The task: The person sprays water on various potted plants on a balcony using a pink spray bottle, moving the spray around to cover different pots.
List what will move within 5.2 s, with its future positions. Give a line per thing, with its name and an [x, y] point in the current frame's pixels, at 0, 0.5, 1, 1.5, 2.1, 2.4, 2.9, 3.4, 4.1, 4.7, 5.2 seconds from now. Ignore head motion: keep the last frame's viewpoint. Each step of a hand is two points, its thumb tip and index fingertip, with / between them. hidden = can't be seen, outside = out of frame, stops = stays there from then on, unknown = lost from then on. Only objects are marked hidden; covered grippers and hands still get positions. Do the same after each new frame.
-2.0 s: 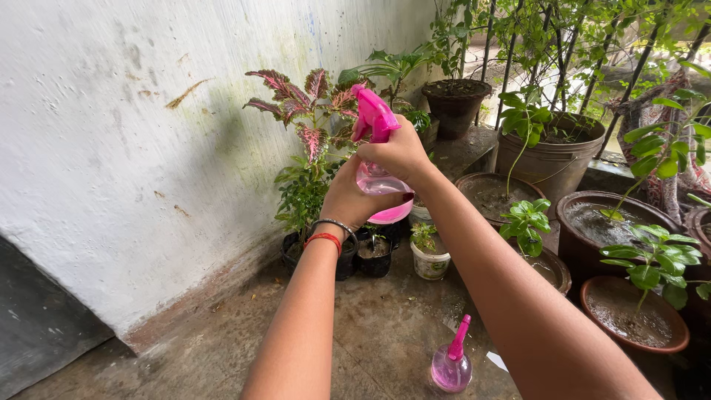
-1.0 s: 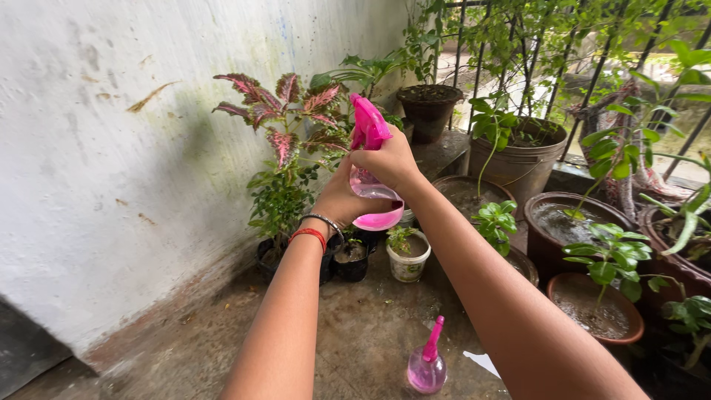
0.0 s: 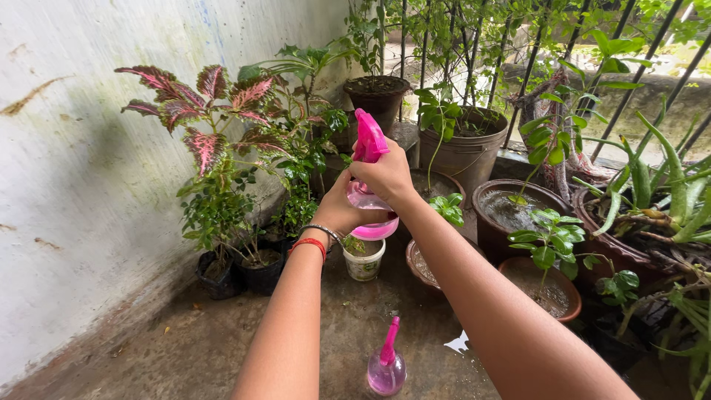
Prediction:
pink trigger spray bottle: [372, 181] [418, 183] [554, 180] outside outside outside outside outside outside outside outside
left hand: [389, 217]/[367, 169] [437, 221]/[423, 173] [574, 228]/[543, 171] outside/[708, 159] outside outside outside outside outside outside outside
right hand: [354, 167]/[357, 152] [401, 166]/[404, 154] [543, 154]/[552, 146] [705, 143]/outside outside outside outside outside outside outside outside

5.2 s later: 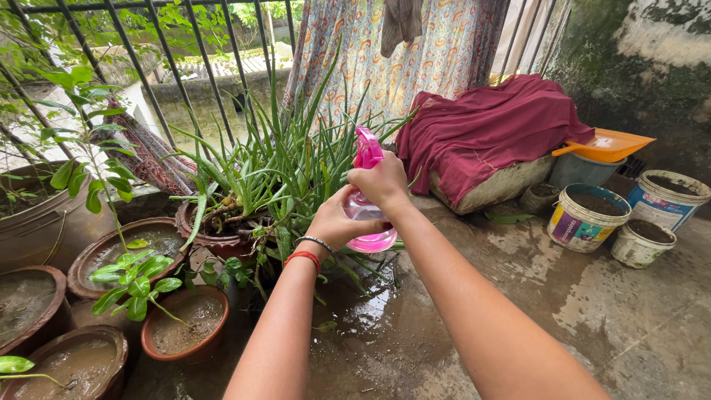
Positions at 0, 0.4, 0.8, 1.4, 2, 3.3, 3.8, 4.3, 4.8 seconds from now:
pink trigger spray bottle: [369, 194] [358, 196] [342, 195] [324, 200] [258, 206] outside outside outside outside
left hand: [385, 228]/[366, 190] [375, 227]/[358, 192] [361, 226]/[343, 186] [342, 231]/[326, 192] [277, 243]/[257, 203] outside outside outside outside
right hand: [355, 173]/[359, 165] [341, 175]/[345, 166] [325, 174]/[329, 166] [306, 180]/[309, 172] [240, 185]/[244, 176] outside outside outside outside

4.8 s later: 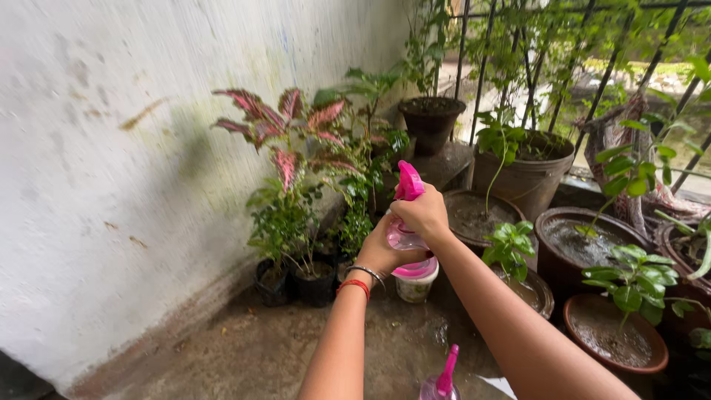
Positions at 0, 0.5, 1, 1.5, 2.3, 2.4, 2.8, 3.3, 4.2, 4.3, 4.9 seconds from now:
pink trigger spray bottle: [411, 223] [404, 269] [409, 287] [415, 276] [390, 260] [384, 261] [367, 250] [352, 251] [344, 221] [342, 218] [327, 209]
left hand: [429, 254]/[411, 213] [419, 296]/[406, 263] [422, 313]/[418, 289] [429, 302]/[421, 269] [412, 294]/[397, 249] [407, 296]/[390, 250] [391, 283]/[370, 238] [377, 285]/[357, 242] [373, 258]/[345, 209] [372, 254]/[344, 207] [353, 245]/[333, 201]
right hand: [396, 206]/[400, 198] [399, 250]/[402, 246] [404, 267]/[409, 268] [407, 258]/[411, 255] [374, 246]/[377, 237] [366, 250]/[369, 236] [349, 238]/[346, 219] [335, 237]/[330, 221] [324, 210]/[324, 200] [323, 207]/[321, 196] [309, 195]/[306, 180]

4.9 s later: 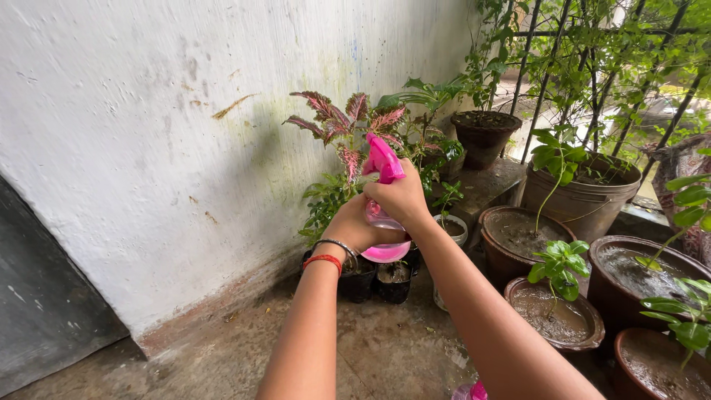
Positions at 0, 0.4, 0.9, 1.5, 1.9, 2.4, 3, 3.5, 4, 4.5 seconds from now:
pink trigger spray bottle: [384, 202] [384, 194] [388, 191] [404, 192] [416, 195] [439, 199] [470, 206] [492, 217] [509, 225] [528, 232]
left hand: [405, 238]/[390, 197] [405, 233]/[391, 196] [408, 231]/[392, 189] [424, 233]/[406, 186] [434, 235]/[418, 195] [460, 239]/[443, 199] [490, 248]/[475, 212] [514, 258]/[497, 220] [527, 266]/[509, 219] [546, 271]/[526, 228]
right hand: [370, 188]/[368, 174] [366, 180]/[368, 169] [373, 177]/[373, 163] [389, 178]/[389, 168] [402, 181]/[400, 164] [425, 186]/[423, 167] [453, 195]/[451, 173] [477, 204]/[476, 188] [497, 205]/[503, 191] [514, 213]/[519, 200]

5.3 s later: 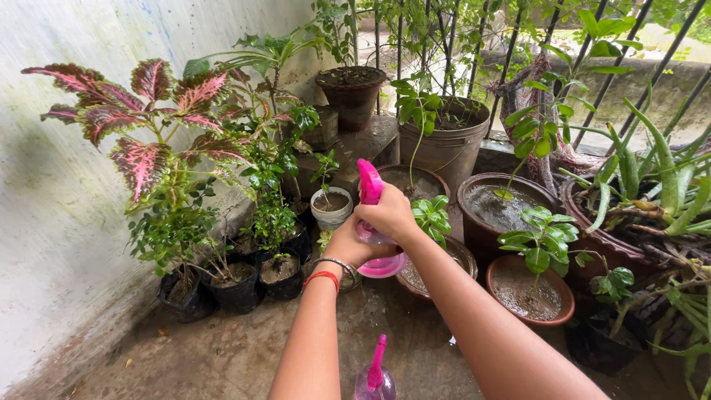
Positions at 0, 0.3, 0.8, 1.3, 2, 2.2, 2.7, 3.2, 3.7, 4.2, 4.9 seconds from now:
pink trigger spray bottle: [377, 222] [373, 225] [367, 229] [376, 218] [501, 188] [545, 182] [583, 181] [566, 204] [570, 195] [573, 178] [538, 185]
left hand: [396, 252]/[377, 213] [393, 254]/[379, 222] [386, 257]/[378, 229] [395, 250]/[387, 214] [518, 233]/[501, 184] [566, 226]/[545, 176] [610, 229]/[580, 173] [589, 242]/[558, 199] [594, 237]/[565, 188] [594, 226]/[557, 167] [566, 226]/[529, 174]
right hand: [359, 210]/[367, 196] [356, 212]/[361, 200] [354, 215]/[356, 215] [361, 203]/[365, 194] [490, 168]/[499, 164] [532, 161]/[544, 155] [567, 159]/[576, 154] [552, 185]/[557, 186] [557, 175]/[566, 177] [562, 157]/[572, 152] [523, 162]/[533, 157]

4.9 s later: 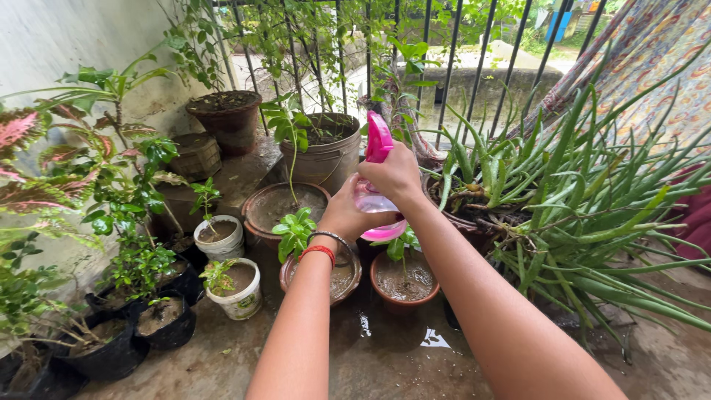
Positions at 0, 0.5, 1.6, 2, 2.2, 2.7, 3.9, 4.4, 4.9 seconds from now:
pink trigger spray bottle: [379, 184] [335, 192] [305, 205] [303, 205] [300, 209] [296, 197] [295, 177] [261, 184] [189, 190]
left hand: [399, 215]/[373, 177] [353, 225]/[335, 183] [321, 236]/[308, 202] [319, 238]/[307, 200] [317, 237]/[309, 200] [312, 229]/[295, 192] [315, 214]/[295, 172] [287, 221]/[258, 177] [220, 227]/[190, 179]
right hand: [364, 167]/[374, 161] [316, 180]/[321, 163] [278, 195]/[286, 187] [286, 189]/[289, 181] [284, 192]/[288, 188] [279, 179]/[283, 173] [278, 159]/[280, 145] [240, 170]/[236, 151] [160, 171]/[159, 157]

